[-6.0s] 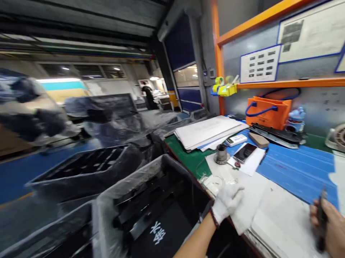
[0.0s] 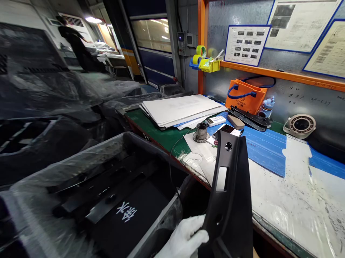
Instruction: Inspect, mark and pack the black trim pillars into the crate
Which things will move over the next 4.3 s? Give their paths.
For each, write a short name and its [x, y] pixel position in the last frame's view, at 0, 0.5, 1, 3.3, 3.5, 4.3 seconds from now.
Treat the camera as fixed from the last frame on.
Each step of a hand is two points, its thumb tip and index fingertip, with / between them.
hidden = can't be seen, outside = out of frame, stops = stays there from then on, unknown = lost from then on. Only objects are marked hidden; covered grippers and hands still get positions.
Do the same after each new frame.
black trim pillar: [232, 190] [237, 193] [233, 193] [203, 188] [204, 193] [213, 218]
black utility knife: hidden hidden outside hidden [233, 232] [227, 244]
left hand: [203, 235]/[200, 240] [208, 239]/[205, 244] [211, 234]/[216, 238] [203, 248]/[204, 223] unknown

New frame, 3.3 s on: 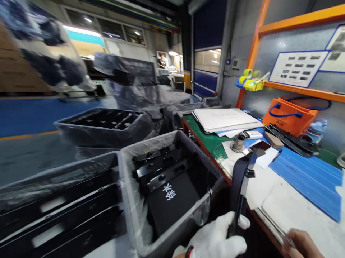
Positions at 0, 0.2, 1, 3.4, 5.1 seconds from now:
black trim pillar: [241, 190] [242, 195] [250, 221] [234, 179] [218, 178]
black utility knife: hidden [274, 240] [264, 253] outside hidden

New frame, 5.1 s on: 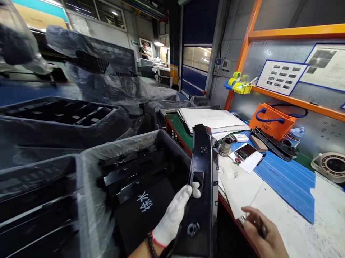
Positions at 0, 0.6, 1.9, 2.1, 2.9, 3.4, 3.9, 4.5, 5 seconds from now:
black trim pillar: [203, 188] [199, 177] [220, 194] [218, 202] [215, 190] [220, 196] [222, 198] [186, 179] [152, 177]
black utility knife: hidden [231, 155] outside [298, 241] outside outside [251, 257] [253, 194] [236, 149]
thin black marking brush: [227, 140] [229, 139] [301, 241] [291, 227] [276, 256] outside [263, 255] [257, 190] [232, 141]
left hand: [191, 201]/[190, 189] [186, 178]/[196, 180] [214, 203]/[217, 200] [213, 209]/[215, 208] [210, 197]/[214, 197] [216, 201]/[219, 202] [218, 202]/[221, 203] [182, 185]/[184, 182] [158, 181]/[155, 183]

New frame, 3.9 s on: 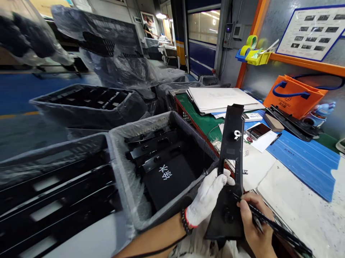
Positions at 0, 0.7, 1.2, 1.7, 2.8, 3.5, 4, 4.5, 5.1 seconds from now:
black trim pillar: [230, 172] [196, 153] [164, 150] [156, 168] [175, 187] stops
black utility knife: [258, 224] [264, 170] [247, 127] [255, 141] [255, 171] [253, 174] [250, 172] stops
thin black marking brush: [271, 224] [268, 167] [242, 118] [241, 121] [241, 121] [241, 121] [241, 121] [241, 121] hidden
white separator sheet: [221, 97] [221, 97] [221, 97] [221, 97] [221, 97] [221, 97] [221, 97] [226, 93] [197, 89]
left hand: [226, 175]/[229, 176] [191, 158]/[193, 156] [168, 154]/[167, 156] [168, 167]/[166, 164] [175, 173]/[172, 167] [183, 157]/[181, 156] [196, 110]/[198, 108] [199, 105]/[200, 106] [177, 101]/[182, 100]
right hand: [245, 200]/[242, 205] [251, 158]/[254, 162] [238, 118]/[239, 124] [247, 148]/[251, 143] [254, 170]/[252, 167] [254, 173]/[249, 167] unknown

